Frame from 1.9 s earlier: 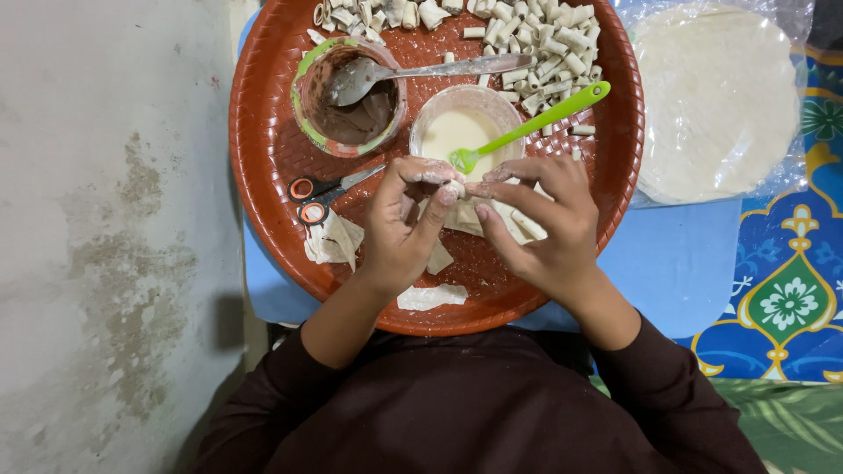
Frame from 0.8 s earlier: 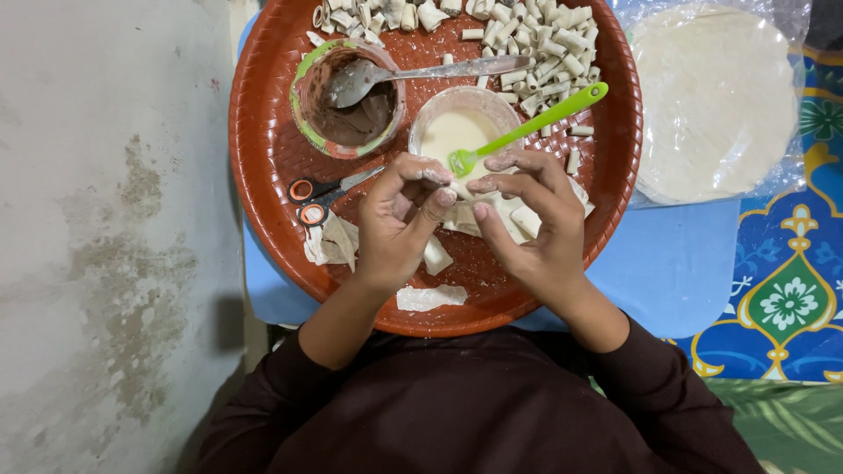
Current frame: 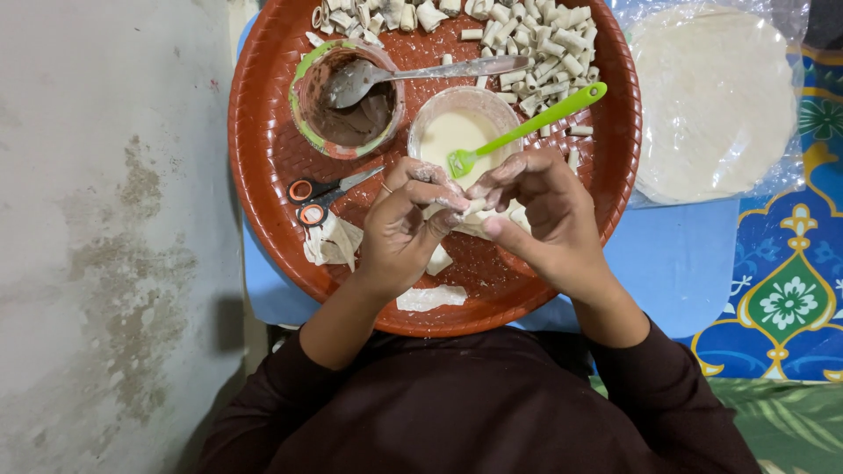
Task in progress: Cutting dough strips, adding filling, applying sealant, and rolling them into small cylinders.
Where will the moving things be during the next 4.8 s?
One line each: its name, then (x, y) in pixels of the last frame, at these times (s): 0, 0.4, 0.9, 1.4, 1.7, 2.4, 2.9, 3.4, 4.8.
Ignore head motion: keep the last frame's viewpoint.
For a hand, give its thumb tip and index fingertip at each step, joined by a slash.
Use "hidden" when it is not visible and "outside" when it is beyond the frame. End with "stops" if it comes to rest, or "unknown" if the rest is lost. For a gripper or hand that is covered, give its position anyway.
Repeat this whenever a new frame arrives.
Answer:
left hand: (459, 212)/(462, 206) (463, 209)/(459, 181) (463, 218)/(455, 172) (458, 212)/(443, 142) (457, 215)/(440, 141) (460, 207)/(444, 152) (458, 206)/(443, 151) (461, 209)/(446, 157) (466, 211)/(453, 164)
right hand: (479, 224)/(497, 176) (472, 216)/(493, 176) (469, 212)/(491, 172) (480, 194)/(486, 173) (486, 190)/(494, 177) (475, 195)/(490, 188) (478, 193)/(488, 191) (472, 194)/(500, 186) (517, 193)/(479, 204)

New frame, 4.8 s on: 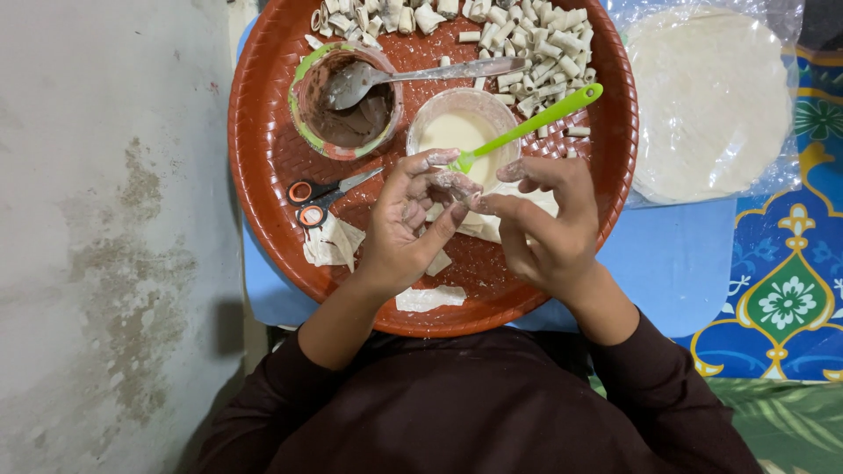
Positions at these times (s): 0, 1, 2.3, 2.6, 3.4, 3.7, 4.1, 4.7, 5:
small filled dough roll: (469, 195) (451, 177) (466, 186) hidden hidden hidden hidden hidden hidden
left hand: (466, 211)/(453, 165) (445, 195)/(411, 125) (454, 204)/(422, 137) (447, 197)/(434, 148) (442, 193)/(435, 162) (436, 186)/(433, 158) (434, 179)/(434, 157) (484, 241)/(514, 204) (483, 234)/(503, 213)
right hand: (517, 193)/(479, 203) (446, 81)/(402, 78) (475, 199)/(509, 136) (593, 93)/(679, 15) unknown

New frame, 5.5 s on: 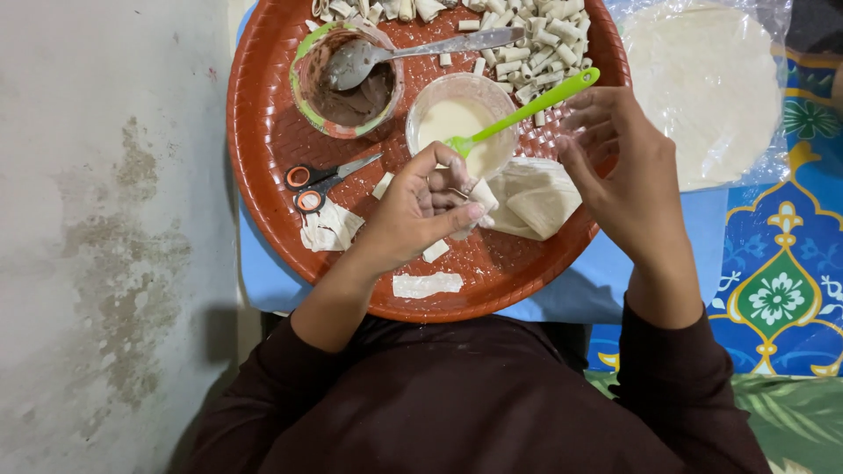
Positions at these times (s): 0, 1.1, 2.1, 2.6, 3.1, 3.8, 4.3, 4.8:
dough strip: (483, 200) (329, 159) (430, 168) (469, 192) (469, 188) (483, 197) (491, 204) (492, 210)
black and orange scissors: (324, 180) hidden (509, 242) (507, 248) (520, 259) (578, 238) (566, 225) (565, 232)
left hand: (477, 218)/(463, 184) (323, 200)/(320, 147) (423, 192)/(428, 151) (467, 201)/(482, 178) (468, 203)/(481, 175) (481, 220)/(493, 181) (491, 230)/(507, 183) (492, 237)/(509, 181)
right hand: (556, 148)/(571, 109) (299, 222)/(295, 209) (538, 248)/(526, 227) (543, 239)/(526, 231) (558, 267)/(540, 242) (594, 286)/(595, 244) (578, 271)/(574, 243) (575, 279)/(579, 249)

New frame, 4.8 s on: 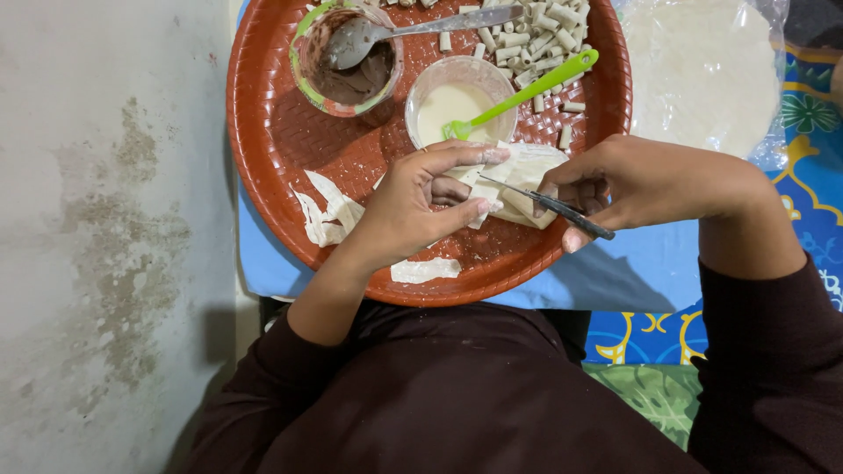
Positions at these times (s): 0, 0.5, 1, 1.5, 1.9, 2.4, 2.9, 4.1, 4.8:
dough strip: (483, 187) (485, 186) (448, 216) (439, 186) (426, 167) (424, 175) (427, 175) (430, 164) (461, 177)
black and orange scissors: (553, 205) (557, 204) (537, 213) (494, 214) stops
metal spoon: (414, 29) (414, 29) (414, 29) (414, 29) (404, 15) (397, 9) (375, 61) (563, 58) (556, 148)
left hand: (484, 213)/(499, 159) (484, 215)/(500, 160) (433, 236)/(452, 207) (433, 194)/(438, 176) (425, 174)/(424, 120) (423, 178)/(404, 105) (426, 180)/(400, 110) (421, 169)/(423, 146) (455, 179)/(452, 141)
right hand: (565, 255)/(569, 228) (574, 249)/(560, 224) (561, 244)/(554, 211) (505, 218)/(511, 201) (451, 23)/outside (395, 13)/(402, 2) (363, 58)/(386, 59) (656, 7)/(647, 9) (657, 124)/(642, 122)

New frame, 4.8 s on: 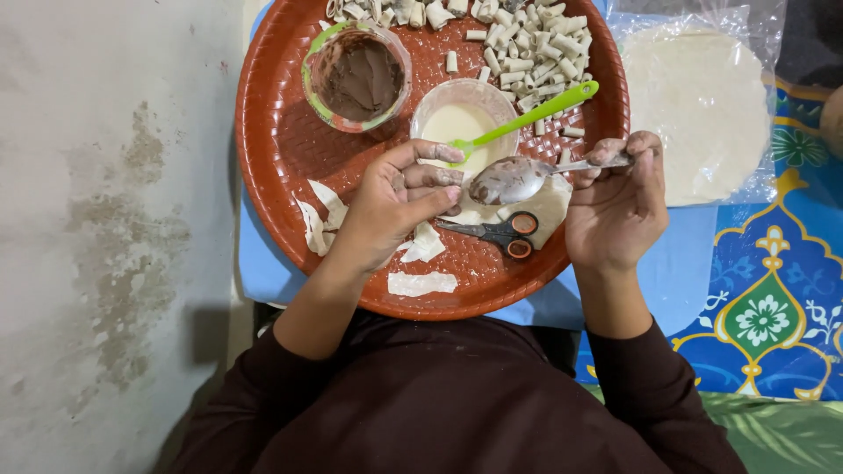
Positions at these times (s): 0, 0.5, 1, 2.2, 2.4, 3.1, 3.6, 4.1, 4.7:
dough strip: (461, 192) (467, 196) (470, 188) (462, 177) (462, 178) (466, 177) (465, 177) (467, 177) (474, 179)
metal spoon: (556, 169) (557, 175) (602, 152) (430, 56) stops
left hand: (455, 194)/(454, 155) (460, 196)/(457, 153) (451, 200)/(448, 154) (431, 190)/(450, 155) (436, 191)/(457, 156) (440, 189)/(460, 158) (440, 188)/(458, 160) (438, 187)/(456, 156) (447, 188)/(459, 162)
right hand: (656, 152)/(641, 148) (651, 158)/(639, 154) (707, 132)/(702, 137) (499, 181)/(492, 174) (501, 189)/(469, 167) (510, 177)/(472, 166) (524, 181)/(471, 173) (532, 182)/(485, 182) (489, 187)/(493, 189)

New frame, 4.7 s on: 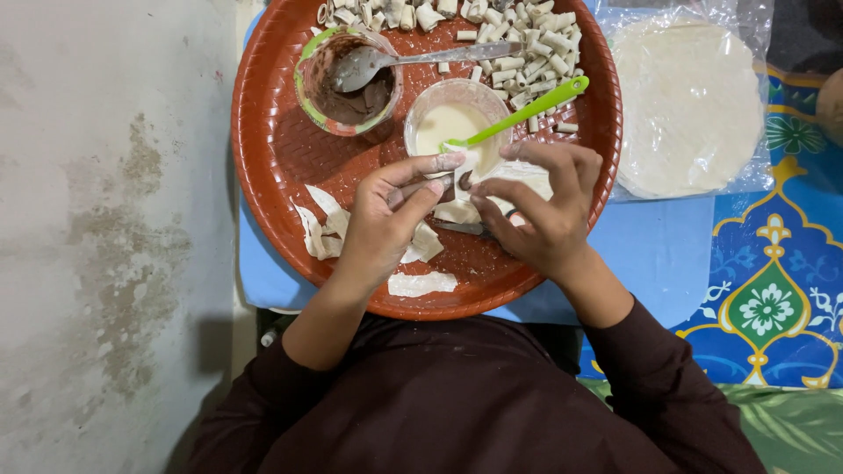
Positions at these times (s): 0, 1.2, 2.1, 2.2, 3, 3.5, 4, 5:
dough strip: (465, 178) (472, 181) (469, 184) (469, 184) (469, 182) (469, 182) (466, 189) (444, 177)
green silicone brush: (515, 117) (515, 117) (515, 117) (515, 117) (515, 117) (515, 117) (515, 117) (523, 137)
left hand: (438, 187)/(449, 161) (460, 190)/(465, 170) (457, 189)/(466, 176) (455, 190)/(466, 177) (456, 191)/(469, 174) (458, 188)/(472, 170) (457, 195)/(457, 147) (436, 190)/(417, 150)
right hand: (480, 185)/(484, 187) (477, 184)/(479, 187) (477, 185)/(487, 183) (479, 183)/(486, 181) (483, 180)/(489, 192) (477, 182)/(485, 185) (485, 177)/(487, 184) (527, 131)/(531, 120)

